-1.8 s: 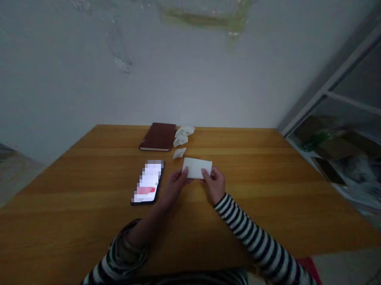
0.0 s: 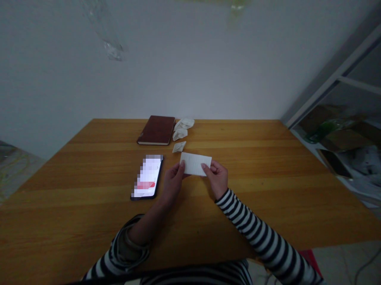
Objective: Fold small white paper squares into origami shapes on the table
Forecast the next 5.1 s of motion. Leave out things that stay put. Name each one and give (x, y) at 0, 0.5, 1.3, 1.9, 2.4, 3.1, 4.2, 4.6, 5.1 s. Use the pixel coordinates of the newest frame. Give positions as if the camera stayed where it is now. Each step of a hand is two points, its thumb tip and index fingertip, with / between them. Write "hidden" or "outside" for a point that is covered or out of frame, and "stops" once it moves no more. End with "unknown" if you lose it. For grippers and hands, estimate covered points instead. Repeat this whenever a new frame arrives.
white origami paper: (196, 164) (196, 164) (198, 162) (195, 160) (196, 161) (190, 166) (191, 170) (192, 172) (192, 168)
left hand: (187, 162)/(192, 164) (193, 165)/(194, 167) (187, 163)/(195, 170) (186, 160)/(194, 165) (196, 168)/(197, 171) (191, 164)/(193, 165) (192, 169)/(195, 166) (192, 174)/(195, 168) (193, 173)/(197, 166)
right hand: (202, 165)/(202, 162) (202, 165)/(201, 162) (196, 169)/(200, 161) (205, 164)/(197, 160) (204, 164)/(202, 164) (202, 166)/(197, 161) (201, 170)/(199, 169) (202, 170)/(199, 169) (201, 169)/(203, 173)

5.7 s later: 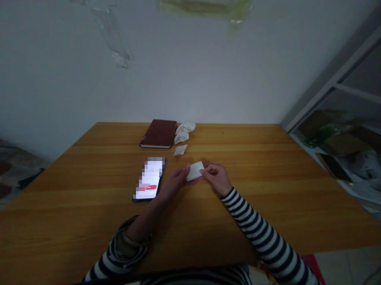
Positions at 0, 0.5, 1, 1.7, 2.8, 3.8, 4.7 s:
left hand: (190, 165)/(198, 170) (194, 169)/(200, 171) (193, 168)/(197, 169) (194, 170)/(199, 173) (186, 166)/(191, 167) (189, 167)/(194, 165) (197, 172)/(200, 177)
right hand: (200, 170)/(204, 176) (201, 170)/(202, 166) (200, 170)/(200, 170) (204, 168)/(203, 167) (202, 168)/(204, 167) (201, 168)/(199, 171) (204, 166)/(200, 172)

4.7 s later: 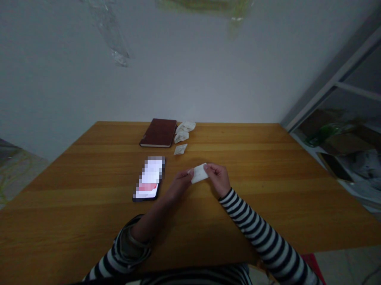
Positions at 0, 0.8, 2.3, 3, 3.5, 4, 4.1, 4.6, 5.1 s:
white origami paper: (199, 173) (198, 176) (196, 169) (199, 172) (201, 181) (196, 175) (196, 175) (195, 176) (198, 175)
left hand: (197, 171)/(200, 177) (195, 172)/(197, 177) (191, 167)/(191, 175) (194, 169)/(195, 177) (195, 168)/(201, 178) (195, 170)/(197, 166) (195, 169)/(197, 167) (195, 171)/(197, 167) (199, 173)/(201, 167)
right hand: (204, 166)/(200, 171) (202, 168)/(198, 174) (195, 174)/(195, 176) (205, 165)/(203, 168) (200, 171)/(194, 170) (192, 182)/(191, 169) (192, 182)/(192, 169) (197, 175)/(194, 174) (202, 170)/(200, 174)

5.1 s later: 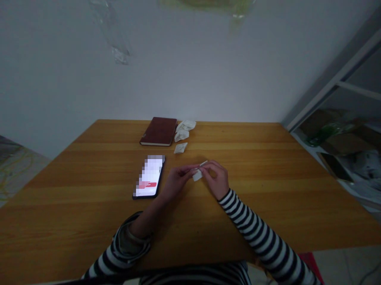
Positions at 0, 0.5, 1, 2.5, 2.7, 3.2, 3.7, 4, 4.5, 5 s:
left hand: (198, 172)/(201, 166) (197, 169)/(199, 166) (193, 165)/(197, 163) (195, 167)/(192, 158) (192, 164)/(196, 165) (195, 166)/(194, 175) (196, 169)/(194, 180) (195, 169)/(194, 179) (196, 170)/(192, 180) (198, 175)/(199, 163)
right hand: (202, 168)/(200, 172) (202, 168)/(200, 171) (202, 167)/(203, 171) (200, 168)/(199, 167) (202, 167)/(199, 166) (201, 167)/(199, 168) (197, 170)/(195, 169) (198, 171)/(195, 164) (196, 175)/(195, 163) (202, 169)/(201, 158)

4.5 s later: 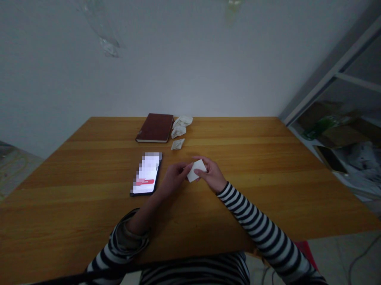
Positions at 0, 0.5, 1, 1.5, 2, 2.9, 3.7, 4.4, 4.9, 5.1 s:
left hand: (193, 166)/(190, 176) (195, 170)/(196, 159) (194, 165)/(195, 168) (191, 164)/(196, 167) (187, 162)/(191, 168) (188, 159)/(195, 164) (190, 162)/(196, 165) (196, 167)/(198, 168) (194, 169)/(197, 168) (195, 169)/(196, 170)
right hand: (193, 171)/(193, 159) (199, 165)/(198, 154) (197, 164)/(193, 163) (197, 170)/(191, 163) (197, 172)/(187, 166) (194, 167)/(192, 170) (195, 172)/(192, 172) (195, 171)/(194, 173) (196, 176)/(194, 174) (195, 175)/(193, 173)

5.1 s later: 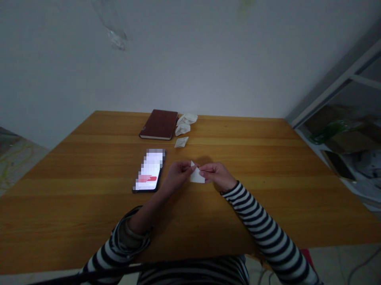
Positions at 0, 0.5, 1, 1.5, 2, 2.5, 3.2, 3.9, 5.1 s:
white origami paper: (196, 174) (198, 174) (199, 173) (197, 173) (194, 169) (193, 169) (197, 162) (195, 160) (189, 161)
left hand: (199, 168)/(200, 169) (198, 164)/(200, 169) (200, 167)/(202, 171) (197, 164)/(200, 169) (194, 161)/(198, 160) (192, 159)/(194, 158) (195, 167)/(194, 166) (197, 161)/(189, 156) (192, 158)/(191, 163)
right hand: (199, 174)/(197, 173) (200, 171)/(196, 172) (199, 169)/(198, 170) (197, 168)/(197, 171) (198, 167)/(198, 160) (198, 172)/(195, 168) (201, 167)/(203, 167) (200, 161)/(205, 166) (200, 162)/(196, 164)

